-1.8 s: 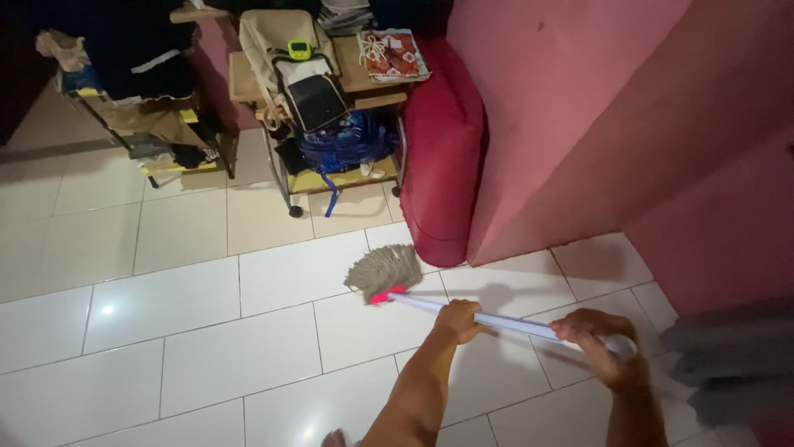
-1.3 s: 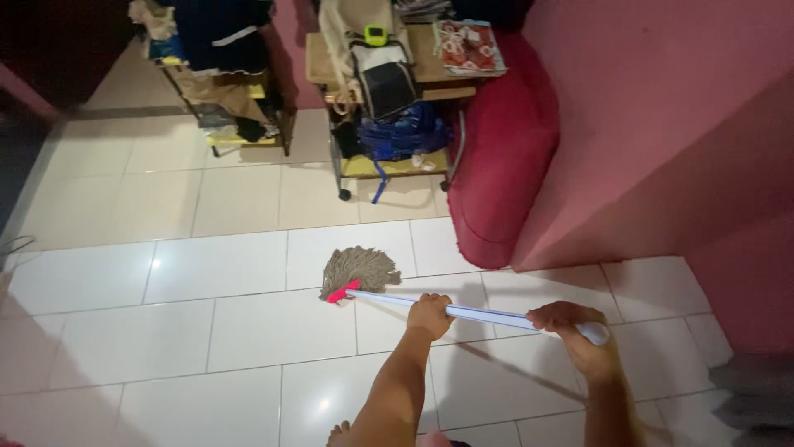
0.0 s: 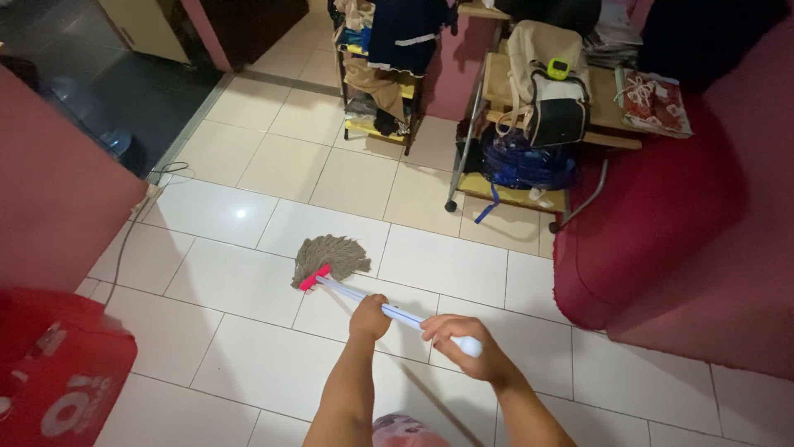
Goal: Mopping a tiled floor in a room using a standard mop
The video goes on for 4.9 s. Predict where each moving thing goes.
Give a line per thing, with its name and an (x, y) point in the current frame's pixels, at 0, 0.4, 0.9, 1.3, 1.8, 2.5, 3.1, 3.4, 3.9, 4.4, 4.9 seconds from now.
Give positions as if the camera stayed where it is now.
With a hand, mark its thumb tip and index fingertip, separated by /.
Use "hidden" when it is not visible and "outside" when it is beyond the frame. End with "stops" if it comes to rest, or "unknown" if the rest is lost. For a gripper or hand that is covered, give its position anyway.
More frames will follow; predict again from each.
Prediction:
string mop with pale blue handle: (355, 296) (334, 308) (376, 324) (469, 336) (589, 370) (651, 432) (521, 373) (465, 345) (394, 336) (319, 341) (268, 381)
left hand: (388, 310)/(388, 306) (372, 319)/(372, 318) (416, 331)/(406, 322) (489, 358)/(493, 338) (587, 406)/(596, 384) outside (557, 405)/(554, 399) (494, 369)/(496, 359) (426, 348)/(428, 341) (361, 340)/(359, 333) (316, 373)/(318, 368)
right hand: (435, 341)/(437, 351) (424, 343)/(423, 348) (475, 373)/(472, 383) (597, 416)/(588, 420) outside outside outside (633, 442)/outside (520, 400)/(515, 414) (408, 375)/(416, 384) (358, 403)/(370, 410)

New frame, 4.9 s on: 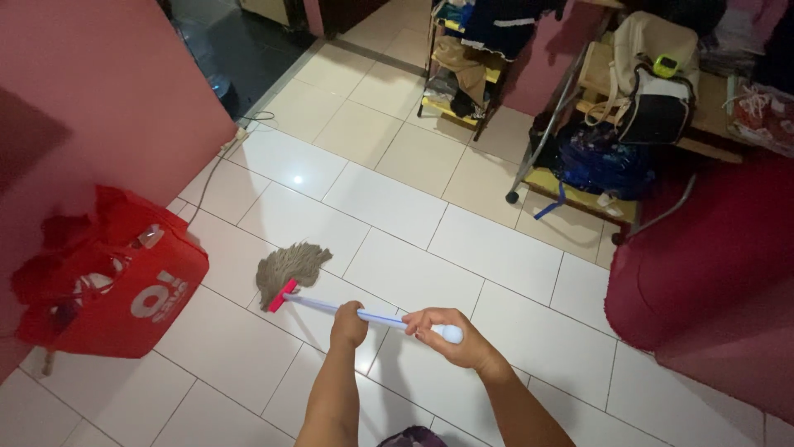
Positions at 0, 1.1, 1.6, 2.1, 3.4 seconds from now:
string mop with pale blue handle: (328, 307) (546, 373) (476, 356) (462, 340) (639, 427)
left hand: (362, 318)/(364, 315) (502, 343)/(525, 348) (366, 340)/(344, 340) (297, 304)/(304, 292) (559, 390)/(561, 398)
right hand: (415, 333)/(424, 343) (523, 399)/(535, 384) (440, 369)/(427, 330) (421, 341)/(427, 339) (574, 413)/(577, 410)

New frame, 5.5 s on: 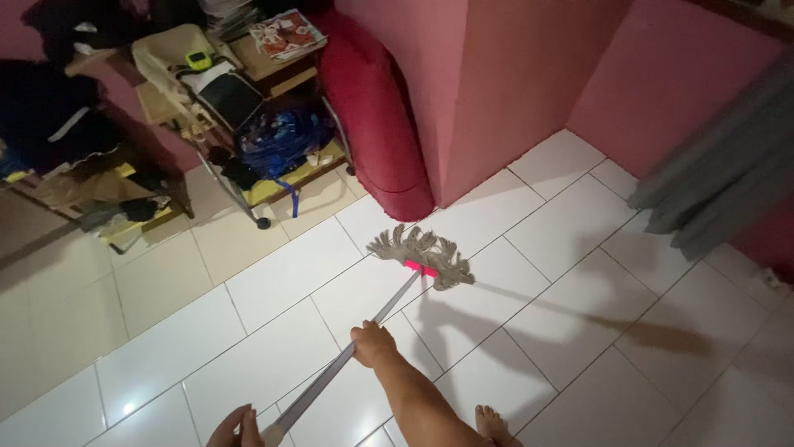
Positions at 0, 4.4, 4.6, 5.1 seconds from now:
string mop with pale blue handle: (380, 315) (313, 361) (330, 342) (366, 298)
left hand: (251, 411)/(253, 406) (404, 416)/(385, 392) (411, 395)/(393, 377) (425, 345)/(417, 329)
right hand: (358, 346)/(357, 340) (361, 398)/(343, 371) (367, 371)/(354, 351) (391, 324)/(387, 314)

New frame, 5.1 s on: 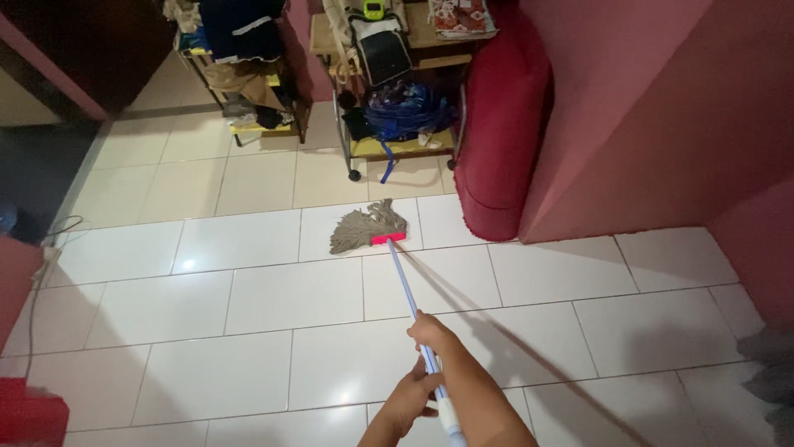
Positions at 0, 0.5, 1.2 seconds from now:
string mop with pale blue handle: (408, 296) (455, 285) (457, 280)
left hand: (440, 373)/(439, 352) (482, 379)/(502, 328) (489, 370)/(505, 329)
right hand: (417, 331)/(418, 319) (453, 317)/(458, 312) (456, 309)/(465, 296)

